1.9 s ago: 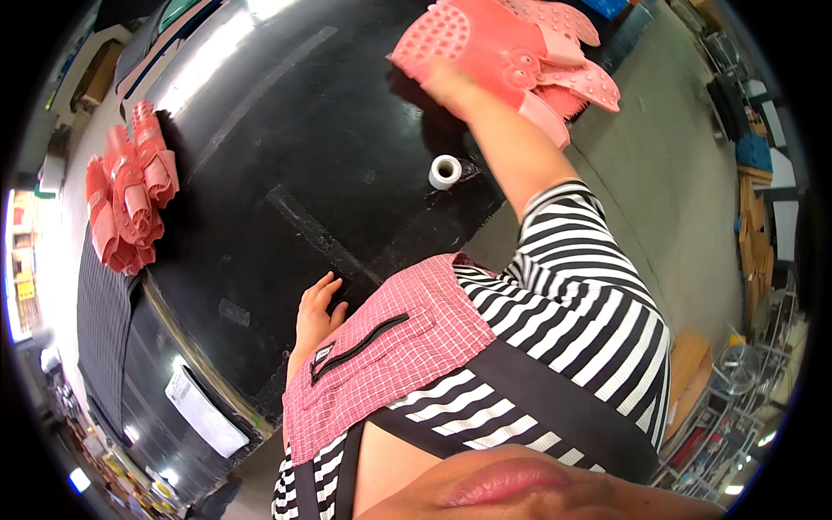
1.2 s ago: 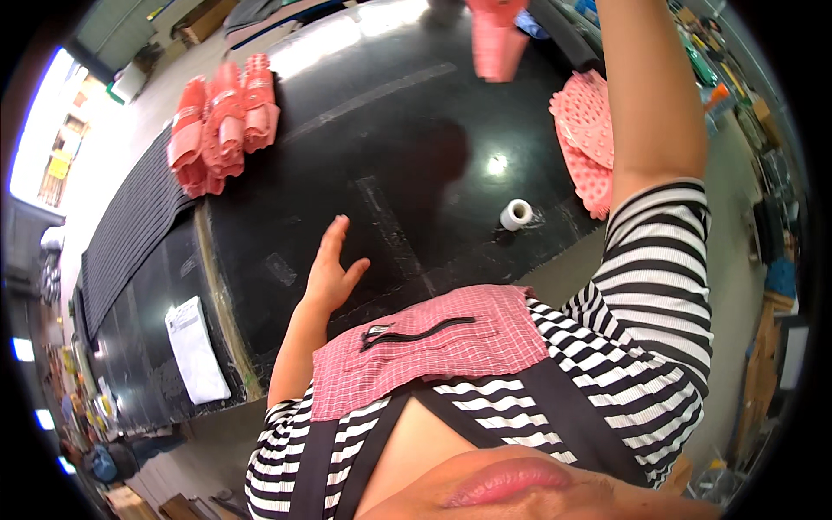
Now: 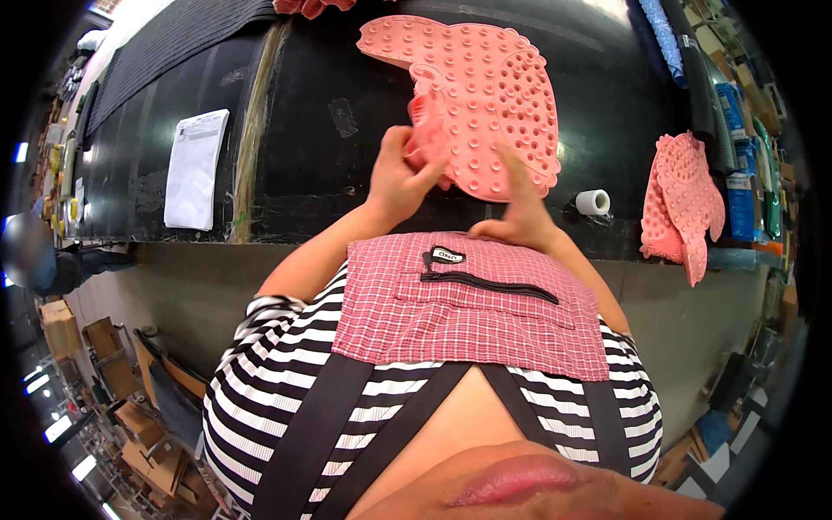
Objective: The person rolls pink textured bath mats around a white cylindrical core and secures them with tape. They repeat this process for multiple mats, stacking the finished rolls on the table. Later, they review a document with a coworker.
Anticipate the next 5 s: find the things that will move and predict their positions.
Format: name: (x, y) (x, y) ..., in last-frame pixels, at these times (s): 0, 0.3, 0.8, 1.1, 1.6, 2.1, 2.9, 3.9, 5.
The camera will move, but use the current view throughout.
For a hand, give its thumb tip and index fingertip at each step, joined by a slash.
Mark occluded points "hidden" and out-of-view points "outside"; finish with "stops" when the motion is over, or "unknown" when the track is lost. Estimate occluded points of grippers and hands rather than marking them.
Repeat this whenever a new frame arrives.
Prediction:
pink crab-shaped bath mat: (481, 107) (489, 87) (497, 90) (491, 94) (500, 82) (502, 88) (500, 87) (503, 89) (495, 86)
left hand: (445, 157)/(421, 138) (473, 132)/(481, 125) (454, 93)/(466, 73) (460, 99)/(464, 83) (459, 88)/(461, 81) (453, 92)/(455, 85) (459, 97)/(465, 97) (460, 93)/(465, 94) (459, 90)/(461, 83)
right hand: (478, 201)/(504, 148) (520, 122)/(522, 113) (530, 111)/(536, 96) (526, 109)/(535, 100) (463, 97)/(474, 92) (459, 99)/(467, 93) (462, 97)/(456, 92) (466, 97)/(468, 96) (461, 114)/(456, 100)

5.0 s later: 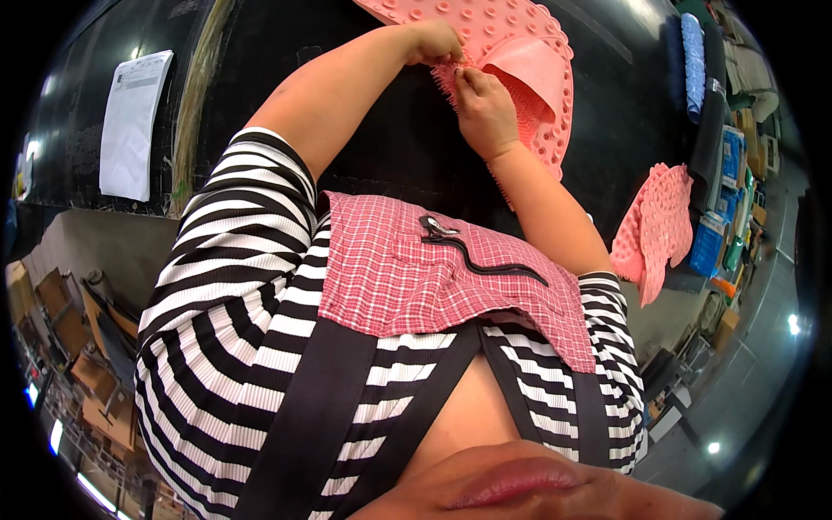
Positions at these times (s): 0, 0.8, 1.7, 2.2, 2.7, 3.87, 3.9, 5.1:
pink crab-shaped bath mat: (507, 68) (511, 67) (507, 54) (504, 55) (505, 57) (495, 80) (494, 80) (475, 97)
left hand: (461, 58)/(464, 48) (453, 59)/(456, 51) (452, 62)/(457, 52) (458, 70)/(459, 51) (448, 59)/(454, 47) (382, 96)/(411, 79) (377, 94)/(407, 77) (372, 173)/(374, 142)
right hand: (458, 91)/(457, 73) (462, 90)/(459, 72) (468, 84)/(473, 67) (469, 84)/(473, 69) (460, 73)/(465, 71) (477, 199)/(516, 155) (475, 200)/(505, 158) (475, 167)/(481, 156)

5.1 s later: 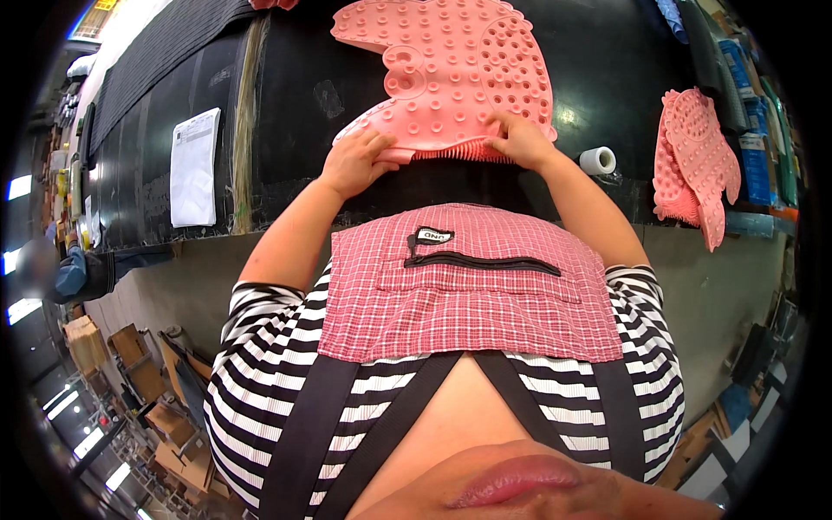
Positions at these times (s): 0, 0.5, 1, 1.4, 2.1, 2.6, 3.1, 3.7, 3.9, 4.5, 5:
pink crab-shaped bath mat: (462, 81) (464, 87) (459, 78) (461, 73) (454, 64) (451, 60) (447, 55) (442, 96) (436, 98) (431, 87) (434, 68)
left hand: (396, 165)/(393, 141) (401, 145)/(385, 123) (402, 157)/(395, 127) (398, 119)/(393, 107) (397, 79)/(387, 78) (415, 107)/(405, 78) (430, 77)/(411, 66) (427, 114)/(406, 119) (430, 115)/(411, 120) (438, 106)/(417, 94) (437, 77)/(424, 50)
right hand: (488, 142)/(492, 133) (487, 157)/(486, 145) (491, 128)/(490, 108) (490, 115)/(489, 113) (474, 90)/(480, 86) (473, 77)/(482, 76) (454, 93)/(475, 77) (454, 118)/(471, 100) (446, 152)/(463, 116) (442, 89)/(455, 73) (436, 68)/(458, 64)

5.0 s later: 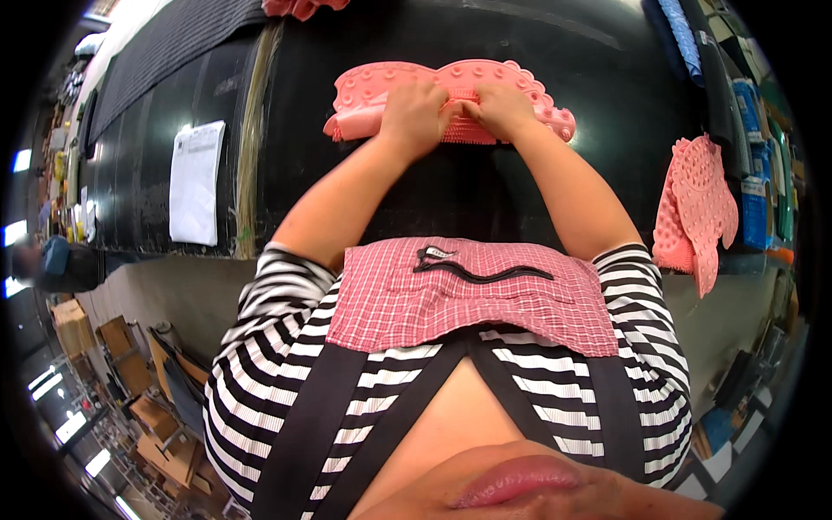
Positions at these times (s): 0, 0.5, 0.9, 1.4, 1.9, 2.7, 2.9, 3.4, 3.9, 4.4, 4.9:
pink crab-shaped bath mat: (452, 107) (456, 100) (461, 186) (470, 174) (464, 167) (461, 179) (460, 181) (459, 180) (465, 175) (458, 138) (465, 92)
white roll of clear wrapping tape: (610, 219) (610, 219) (610, 219) (610, 219) (607, 174) (478, 147) (473, 176) (464, 242) (449, 176) (471, 141) (454, 101)
left hand: (454, 117)/(443, 86) (444, 116)/(441, 88) (441, 200)/(447, 175) (439, 195)/(445, 154) (445, 196)/(449, 153) (466, 173)/(478, 138) (470, 167)/(465, 154) (452, 144)/(442, 138) (421, 136)/(426, 125) (427, 156)/(432, 110) (434, 71)/(429, 54)
right hand: (454, 107)/(476, 102) (476, 129)/(470, 81) (483, 206)/(473, 177) (609, 172)/(620, 147) (606, 160)/(602, 159) (472, 134)/(463, 136) (454, 158)/(454, 119) (448, 221)/(490, 138) (448, 171)/(450, 123) (462, 135)/(453, 119) (448, 102)/(443, 81)

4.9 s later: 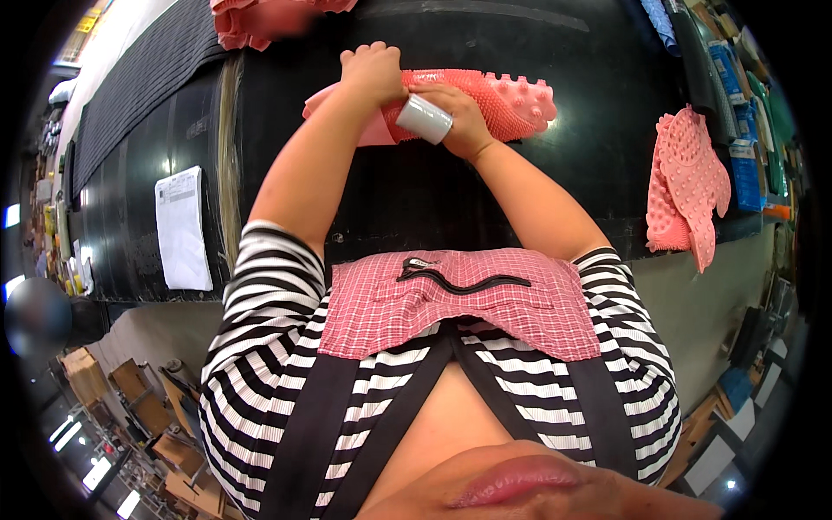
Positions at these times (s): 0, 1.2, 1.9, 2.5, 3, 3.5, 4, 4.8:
pink crab-shaped bath mat: (435, 104) (439, 157) (421, 75) (442, 97) (428, 115) (428, 51) (430, 21) outside
white roll of clear wrapping tape: (424, 118) (451, 215) (414, 20) (434, 138) (441, 96) (434, 16) (424, 35) (498, 166)
left hand: (401, 85)/(394, 68) (413, 163)/(409, 147) (412, 121)/(404, 72) (404, 118)/(398, 85) (394, 72)/(391, 67) (416, 84)/(413, 32) (413, 31)/(407, 10) outside
right hand: (419, 117)/(411, 97) (442, 208)/(437, 180) (415, 20)/(406, 21) (428, 135)/(422, 107) (436, 97)/(430, 86) (434, 14)/(425, 9) (422, 31)/(419, 25) (490, 160)/(486, 158)

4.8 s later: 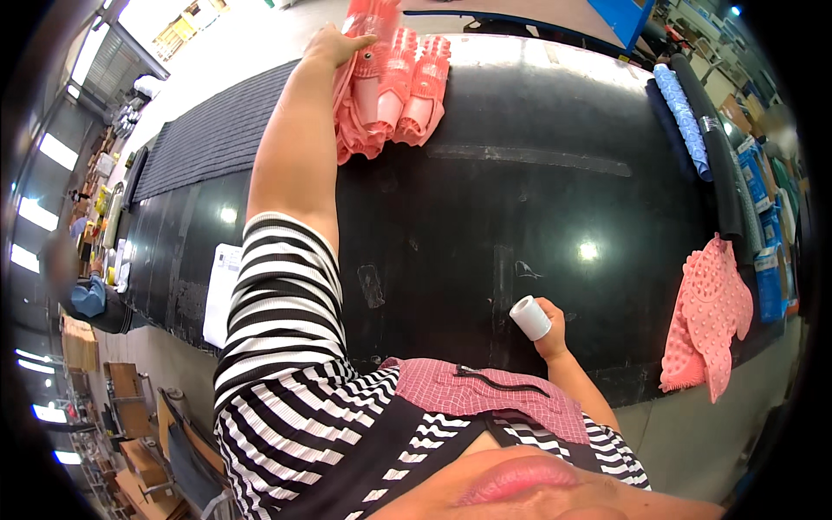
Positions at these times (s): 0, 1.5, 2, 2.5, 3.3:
pink crab-shaped bath mat: (370, 32) (354, 65) stops
white roll of clear wrapping tape: (530, 318) (718, 328) hidden (774, 359) (719, 409)
pink crab-shaped bath mat: (715, 305) (717, 306) (773, 313) (652, 367) (653, 411)
left hand: (370, 44)/(346, 37) (473, 385)/(488, 365) (481, 386)/(493, 364) (464, 322)/(482, 300) (574, 455)/(596, 438)
right hand: (524, 312)/(521, 309) (716, 334)/(711, 331) unknown

